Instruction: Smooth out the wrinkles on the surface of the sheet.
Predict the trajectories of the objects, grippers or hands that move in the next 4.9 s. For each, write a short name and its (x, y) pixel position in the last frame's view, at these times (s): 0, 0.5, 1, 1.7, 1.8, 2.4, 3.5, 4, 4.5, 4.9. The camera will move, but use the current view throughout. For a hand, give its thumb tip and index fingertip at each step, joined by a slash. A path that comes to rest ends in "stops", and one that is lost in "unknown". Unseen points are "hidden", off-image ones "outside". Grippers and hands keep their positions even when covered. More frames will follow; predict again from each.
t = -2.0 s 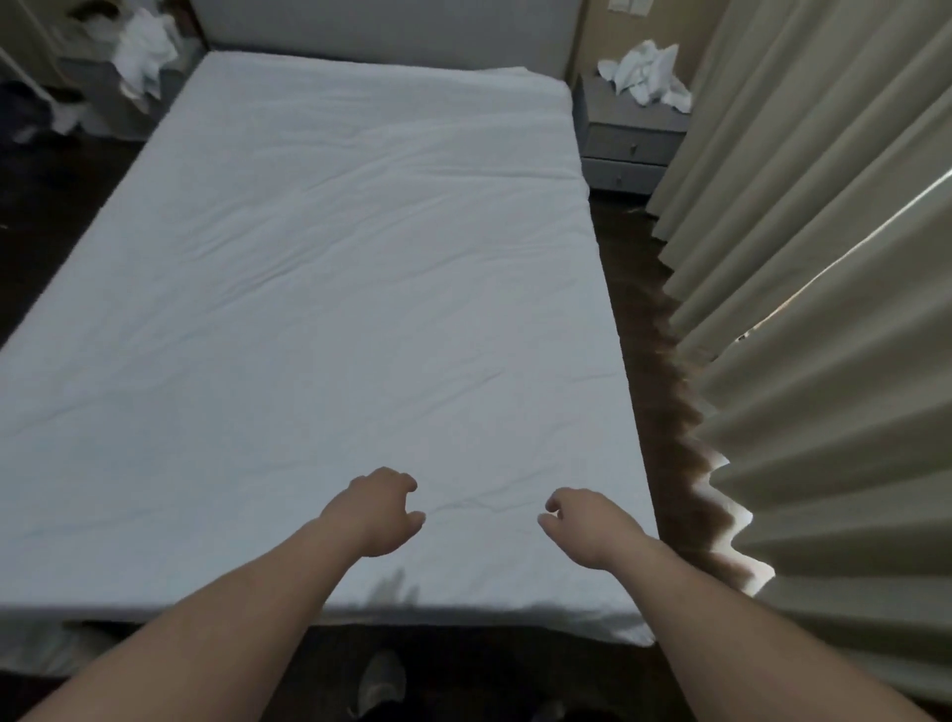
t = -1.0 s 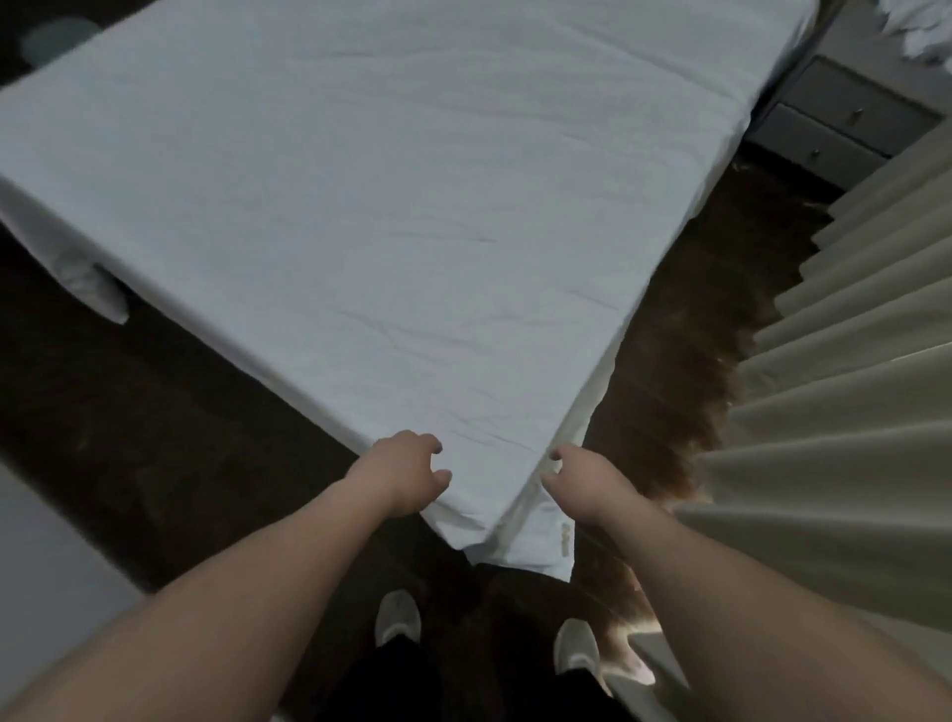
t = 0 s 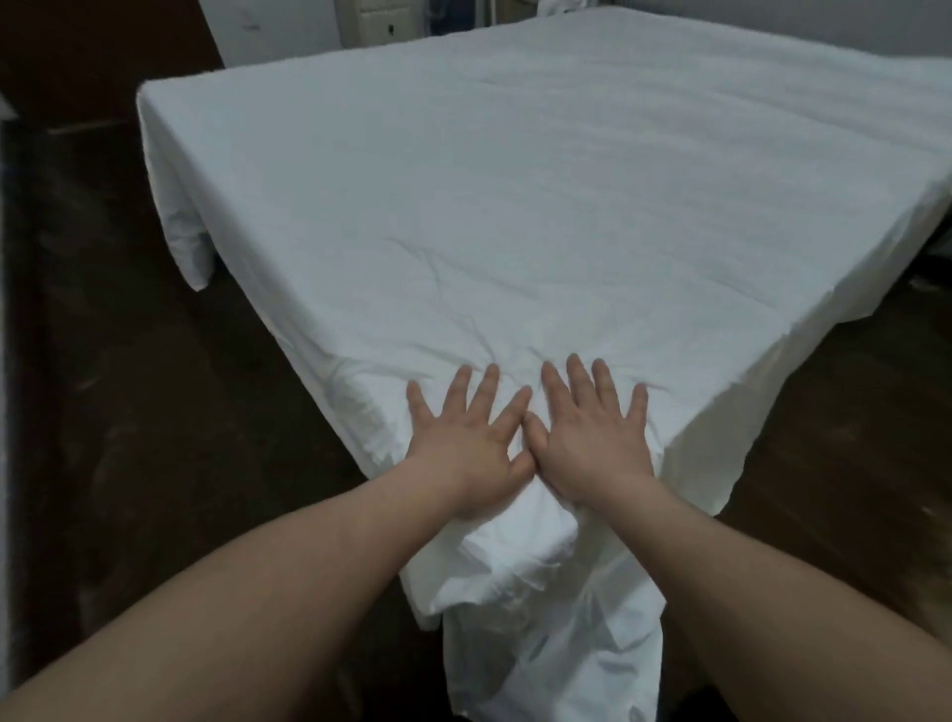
white bed sheet: (521, 208) (530, 238) (545, 273) (539, 273) (541, 274) (540, 278) (539, 271) (535, 206) stops
left hand: (538, 441)/(527, 382) (533, 454)/(523, 393) (521, 469)/(485, 430) (541, 449)/(513, 388) (564, 410)/(542, 343) (541, 492)/(513, 412) (543, 453)/(525, 384) (729, 182)/(683, 128) unknown
right hand: (532, 408)/(552, 359) (526, 419)/(546, 370) (528, 466)/(543, 439) (551, 422)/(575, 403) (574, 375)/(589, 372) (561, 449)/(588, 417) (577, 413)/(593, 370) (880, 184)/(868, 199) unknown

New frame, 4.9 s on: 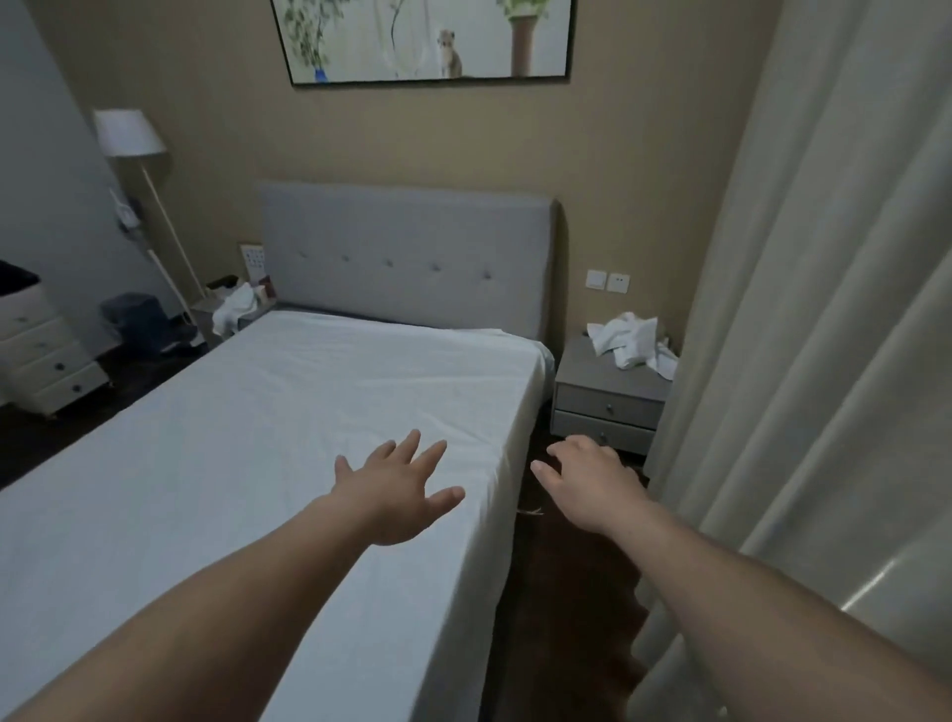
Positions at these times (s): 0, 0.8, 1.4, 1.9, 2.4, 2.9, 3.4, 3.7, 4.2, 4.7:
white bed sheet: (290, 447) (290, 447) (290, 447) (458, 338) (472, 346) (471, 344) (467, 351) (470, 343) (460, 353) (451, 370)
left hand: (461, 485)/(442, 433) (510, 321)/(496, 310) (526, 296)/(511, 296) (535, 345)/(520, 341) (531, 375)/(527, 353) (536, 366)/(523, 359) (536, 369)/(515, 354) (527, 357)/(509, 348) (490, 365)/(470, 368) (477, 396)/(457, 403)
right hand: (535, 458)/(550, 448) (547, 309)/(554, 315) (555, 285)/(562, 291) (548, 333)/(548, 339) (542, 350)/(540, 352) (550, 348)/(550, 350) (546, 347)/(551, 351) (529, 343)/(526, 342) (506, 350)/(503, 343) (507, 353)/(505, 346)

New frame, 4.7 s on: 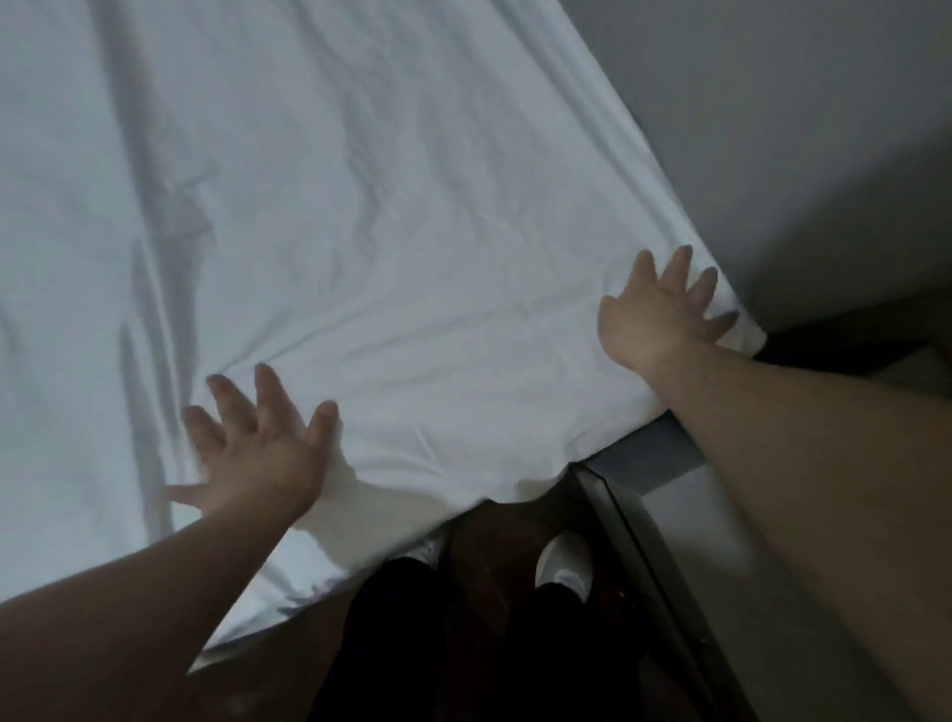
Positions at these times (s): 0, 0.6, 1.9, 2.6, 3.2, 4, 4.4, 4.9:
white bed sheet: (327, 238) (228, 264) (79, 371) (13, 424) (25, 370) outside stops
left hand: (329, 401)/(264, 368) (149, 511)/(140, 521) outside outside outside unknown
right hand: (607, 294)/(644, 248) (411, 352)/(437, 307) outside/(12, 586) outside outside unknown

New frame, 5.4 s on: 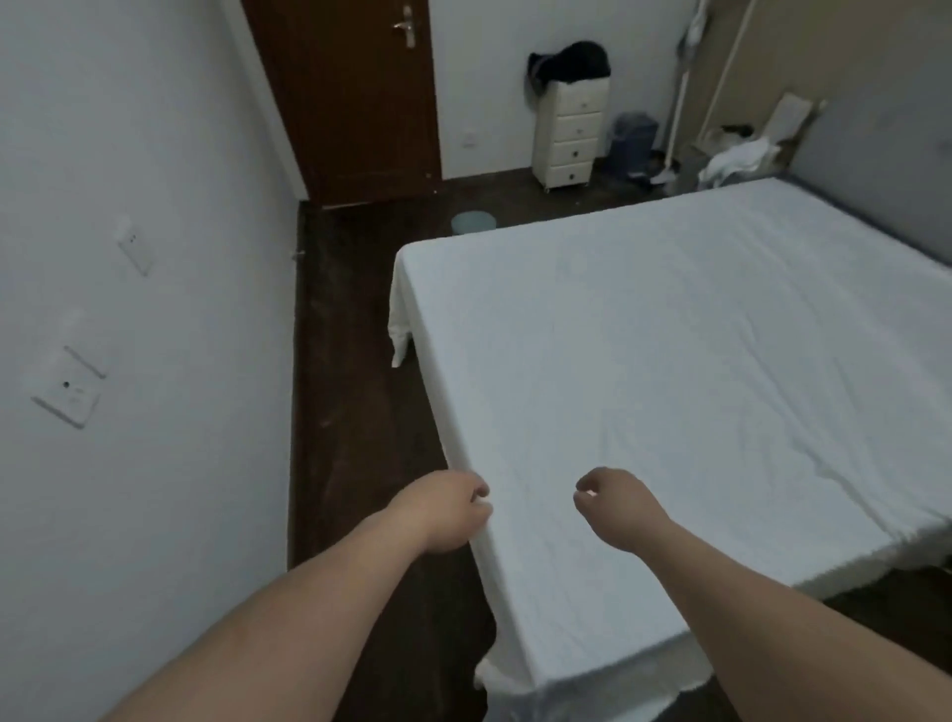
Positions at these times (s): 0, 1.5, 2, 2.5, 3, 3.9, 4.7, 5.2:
white bed sheet: (677, 387) (677, 387) (644, 438) (630, 481) (628, 490) (625, 483) (664, 355) (603, 405)
left hand: (488, 501)/(483, 489) (578, 507)/(586, 509) (543, 553)/(569, 544) (530, 586)/(531, 577) (508, 606)/(523, 593) (536, 595)/(586, 565) (581, 475)/(599, 463) (521, 476)/(556, 448)
right hand: (584, 492)/(580, 486) (613, 608)/(615, 613) (579, 640)/(597, 671) (573, 673)/(567, 679) (562, 682)/(553, 688) (555, 629)/(596, 668) (606, 505)/(638, 521) (529, 484)/(567, 488)

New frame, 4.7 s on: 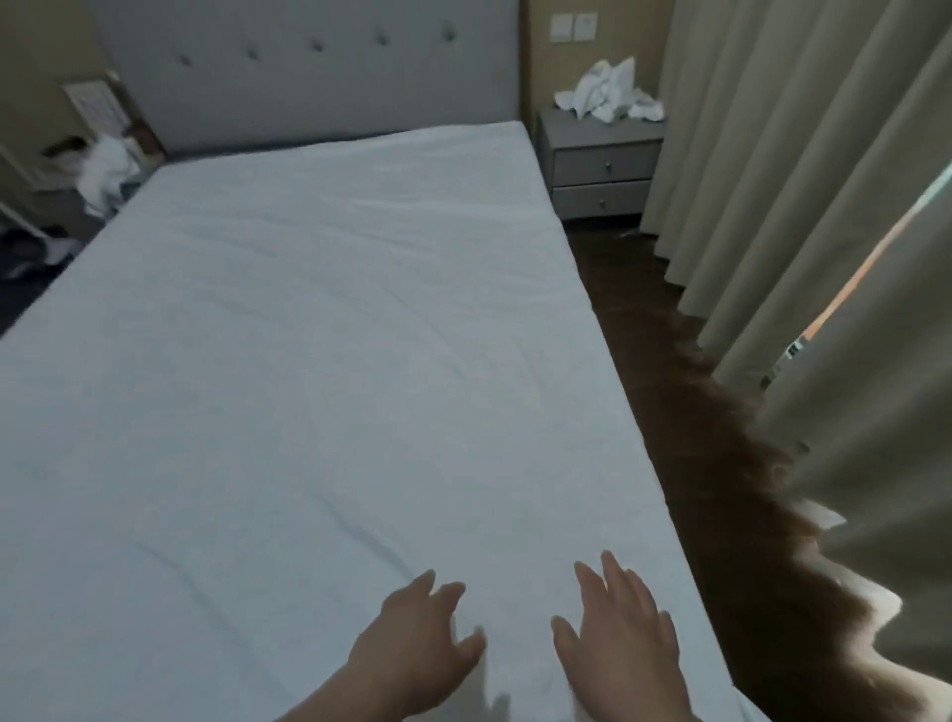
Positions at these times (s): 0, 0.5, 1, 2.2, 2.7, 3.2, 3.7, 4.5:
white bed sheet: (335, 380) (357, 510) (309, 509) (319, 352) (319, 352) (319, 352) (319, 352) outside
left hand: (485, 628)/(460, 570) outside/(393, 627) outside/(286, 666) outside outside outside outside outside
right hand: (555, 604)/(578, 551) outside/(471, 636) outside/(456, 667) outside outside outside outside outside

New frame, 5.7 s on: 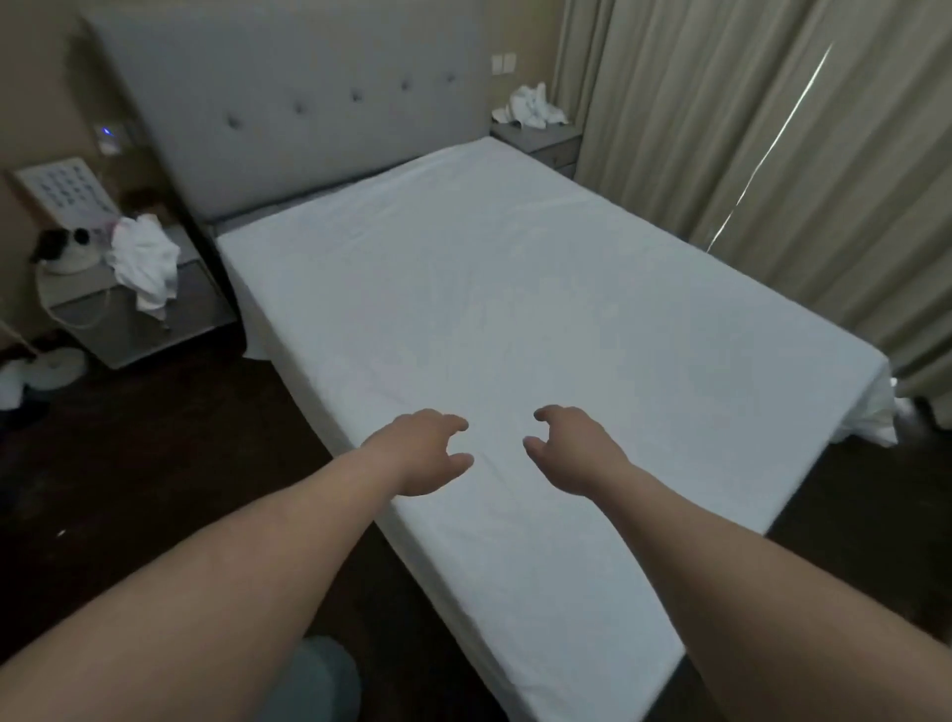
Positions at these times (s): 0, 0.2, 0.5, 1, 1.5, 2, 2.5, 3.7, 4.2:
white bed sheet: (543, 335) (543, 335) (543, 335) (543, 335) (543, 335) (543, 335) (543, 335) (287, 209) (282, 205)
left hand: (470, 455)/(464, 420) (357, 358)/(357, 328) (218, 224)/(216, 200) (105, 128)/(109, 117) (43, 124)/(56, 120) (124, 139)/(136, 144) (199, 206)/(205, 212) (216, 224)/(210, 227) (204, 229)/(201, 230)
right hand: (533, 438)/(542, 412) (436, 348)/(457, 325) (318, 213)/(345, 195) (228, 117)/(248, 116) (139, 122)/(160, 122) (183, 148)/(202, 152) (211, 207)/(227, 213) (206, 239)/(226, 238) (199, 238)/(220, 238)

